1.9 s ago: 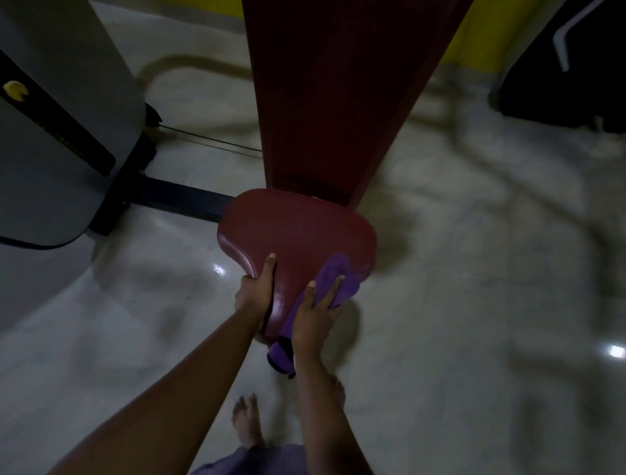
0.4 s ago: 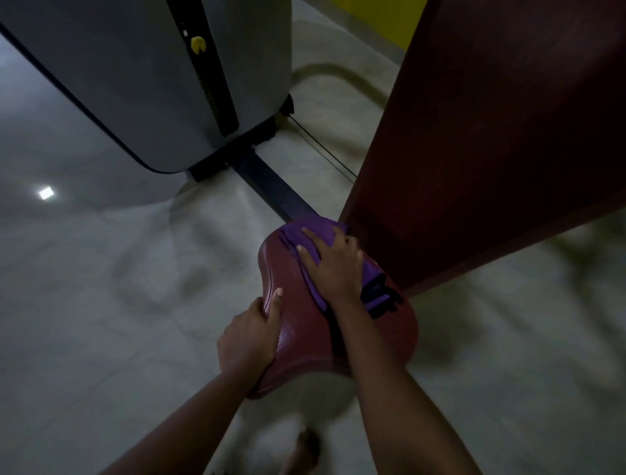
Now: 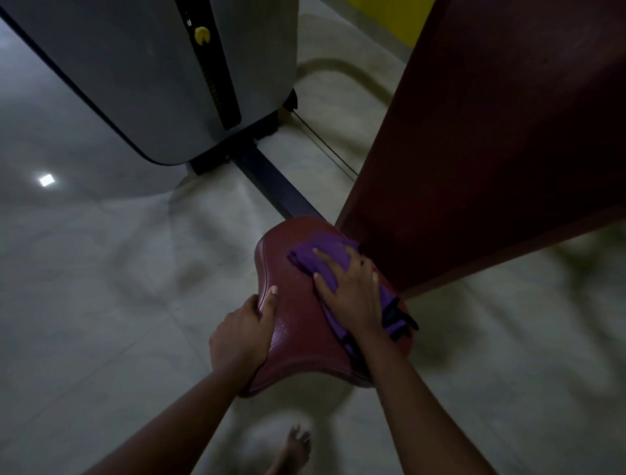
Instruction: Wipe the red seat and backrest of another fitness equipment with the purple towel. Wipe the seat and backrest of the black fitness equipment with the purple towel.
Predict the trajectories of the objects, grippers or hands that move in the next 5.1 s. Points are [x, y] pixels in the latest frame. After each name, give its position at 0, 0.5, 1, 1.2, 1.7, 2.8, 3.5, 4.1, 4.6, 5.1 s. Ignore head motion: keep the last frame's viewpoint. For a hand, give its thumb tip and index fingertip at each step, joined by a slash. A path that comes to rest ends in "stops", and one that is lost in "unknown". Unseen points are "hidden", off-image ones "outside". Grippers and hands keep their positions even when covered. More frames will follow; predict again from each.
purple towel with black trim: [337, 274] [330, 315] [312, 334] [201, 379] outside outside outside outside outside outside
left hand: [274, 286]/[269, 300] [274, 287]/[266, 308] [240, 305]/[250, 287] [108, 327]/[151, 295] outside outside outside outside outside outside
right hand: [317, 272]/[319, 247] [295, 304]/[304, 285] [301, 324]/[315, 292] [197, 348]/[231, 301] outside outside outside outside outside outside

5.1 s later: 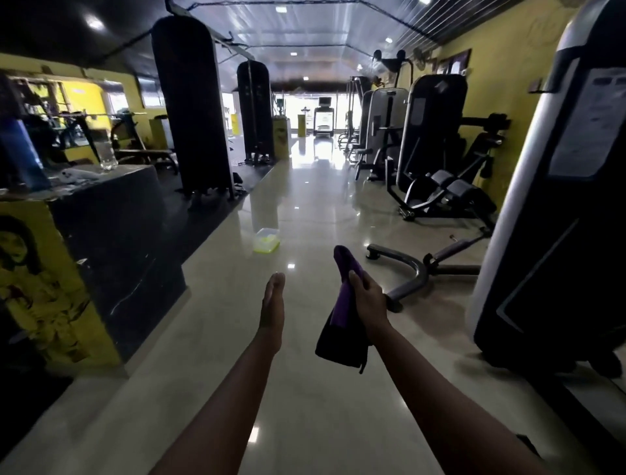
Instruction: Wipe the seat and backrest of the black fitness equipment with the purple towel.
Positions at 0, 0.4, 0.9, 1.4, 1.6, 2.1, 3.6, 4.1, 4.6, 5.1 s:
purple towel with black trim: [342, 311] [330, 231] [318, 183] [322, 166] [330, 163] [341, 154] [384, 142] [407, 141] [429, 141] [455, 139]
left hand: [281, 271]/[278, 266] [294, 203]/[294, 203] [296, 166]/[297, 168] [305, 151]/[306, 152] [316, 148]/[317, 149] [331, 141]/[332, 142] [381, 134]/[384, 136] [408, 133]/[411, 135] [434, 133]/[438, 135] [459, 130]/[463, 131]
right hand: [346, 267]/[343, 269] [334, 203]/[335, 204] [322, 167]/[321, 168] [326, 152]/[328, 154] [334, 150]/[335, 152] [346, 145]/[347, 147] [388, 137]/[389, 139] [411, 136]/[413, 138] [433, 136]/[435, 138] [457, 135]/[459, 137]

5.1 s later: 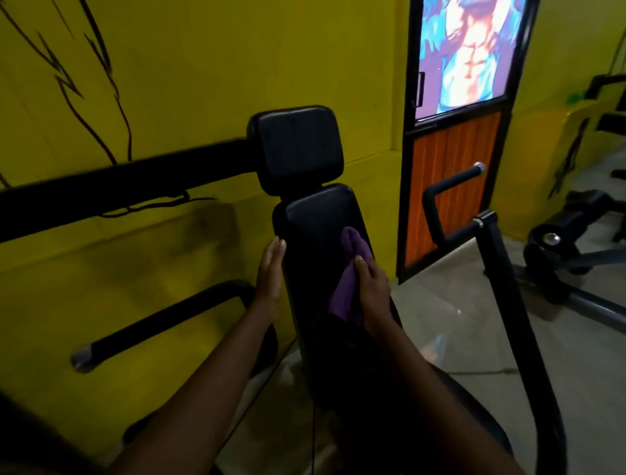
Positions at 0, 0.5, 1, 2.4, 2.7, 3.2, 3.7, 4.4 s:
purple towel with black trim: [348, 282] [338, 226] [308, 218] [331, 253] [326, 238] [357, 271] [329, 291] [351, 266]
left hand: [283, 242]/[278, 236] [294, 208]/[275, 212] [288, 218]/[279, 214] [293, 231]/[274, 232] [294, 244]/[278, 242] [300, 260]/[280, 258] [305, 283]/[289, 283] [314, 303]/[289, 297]
right hand: [357, 256]/[348, 259] [346, 210]/[340, 218] [291, 220]/[298, 202] [322, 249]/[334, 238] [312, 231]/[322, 216] [353, 261]/[365, 257] [314, 300]/[328, 282] [339, 275]/[349, 254]

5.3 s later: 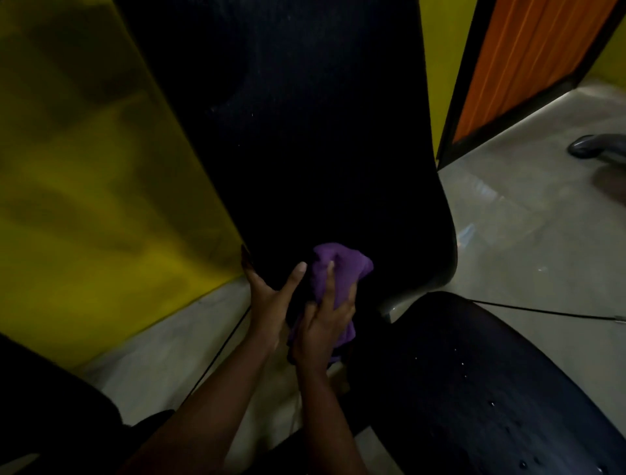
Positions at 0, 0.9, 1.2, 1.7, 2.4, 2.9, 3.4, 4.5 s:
purple towel with black trim: [335, 286] [423, 271] [392, 299] [322, 349] [410, 203] outside outside [441, 192]
left hand: [311, 265]/[255, 241] [315, 299]/[271, 267] [318, 298]/[272, 268] [313, 293]/[269, 269] [327, 168]/[308, 114] [287, 81]/[289, 40] [289, 75]/[301, 16] [382, 162]/[404, 106]
right hand: [315, 300]/[335, 260] [409, 273]/[437, 258] [385, 298]/[406, 291] [321, 341]/[347, 307] [405, 199]/[430, 139] outside outside [443, 161]/[440, 155]

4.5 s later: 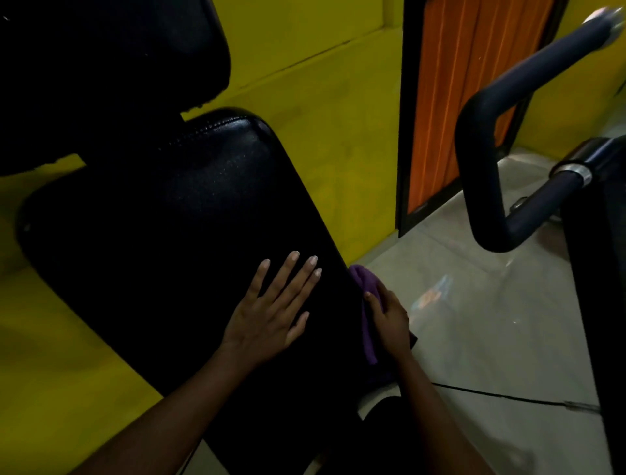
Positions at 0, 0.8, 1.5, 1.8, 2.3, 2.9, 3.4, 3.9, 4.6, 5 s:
purple towel with black trim: [369, 313] [396, 364] [359, 340] [249, 447] [6, 418] [146, 375] [125, 361] [218, 461] outside outside
left hand: [303, 306]/[314, 261] [350, 352]/[364, 318] [321, 333]/[311, 300] [248, 394]/[275, 361] outside [114, 325]/[134, 336] [63, 314]/[104, 303] [189, 404]/[207, 403] [225, 448]/[236, 441] [201, 446]/[222, 438]
right hand: [365, 287]/[366, 275] [393, 334]/[388, 342] [367, 300]/[352, 294] [245, 405]/[250, 349] [99, 298]/[119, 238] [115, 253]/[111, 193] [187, 361]/[186, 316] [214, 369]/[212, 334] [249, 423]/[251, 389] [252, 433]/[251, 391]

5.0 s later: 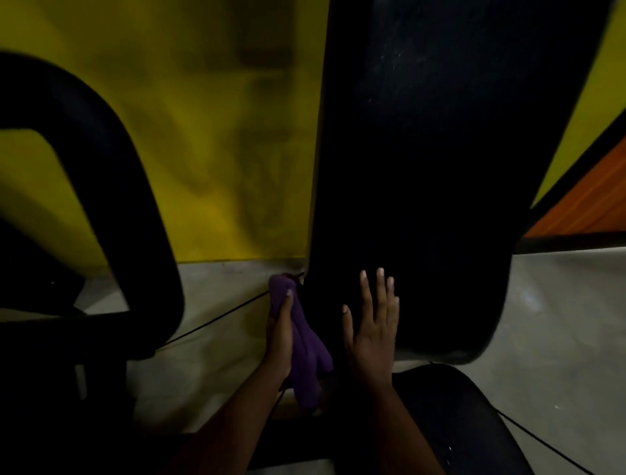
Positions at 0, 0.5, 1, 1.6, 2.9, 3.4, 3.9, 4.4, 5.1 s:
purple towel with black trim: [300, 341] [332, 414] [397, 62] outside outside outside outside outside outside
left hand: [295, 287]/[300, 298] [360, 306]/[395, 319] outside outside outside outside outside outside outside
right hand: [348, 302]/[367, 268] [341, 355]/[361, 294] outside outside outside outside outside outside outside

